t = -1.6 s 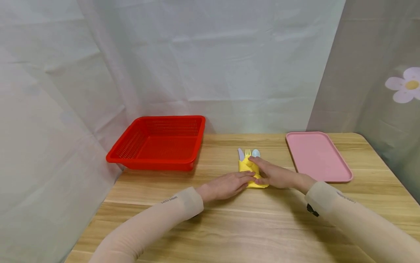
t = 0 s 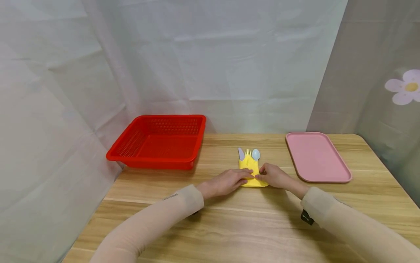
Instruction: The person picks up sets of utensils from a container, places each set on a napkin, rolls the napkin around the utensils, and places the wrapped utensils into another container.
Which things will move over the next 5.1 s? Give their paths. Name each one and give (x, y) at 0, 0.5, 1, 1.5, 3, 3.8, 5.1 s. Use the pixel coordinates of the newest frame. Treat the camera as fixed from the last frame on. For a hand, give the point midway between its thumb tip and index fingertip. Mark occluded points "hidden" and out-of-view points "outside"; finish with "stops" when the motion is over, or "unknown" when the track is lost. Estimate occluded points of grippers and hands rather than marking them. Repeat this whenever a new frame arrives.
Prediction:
yellow napkin with wrapped utensils: (249, 169) (250, 169) (250, 169) (250, 170) (252, 167) (253, 154) (250, 152)
right hand: (252, 177) (251, 176) (249, 173) (249, 173) (250, 174) (253, 161) (251, 161)

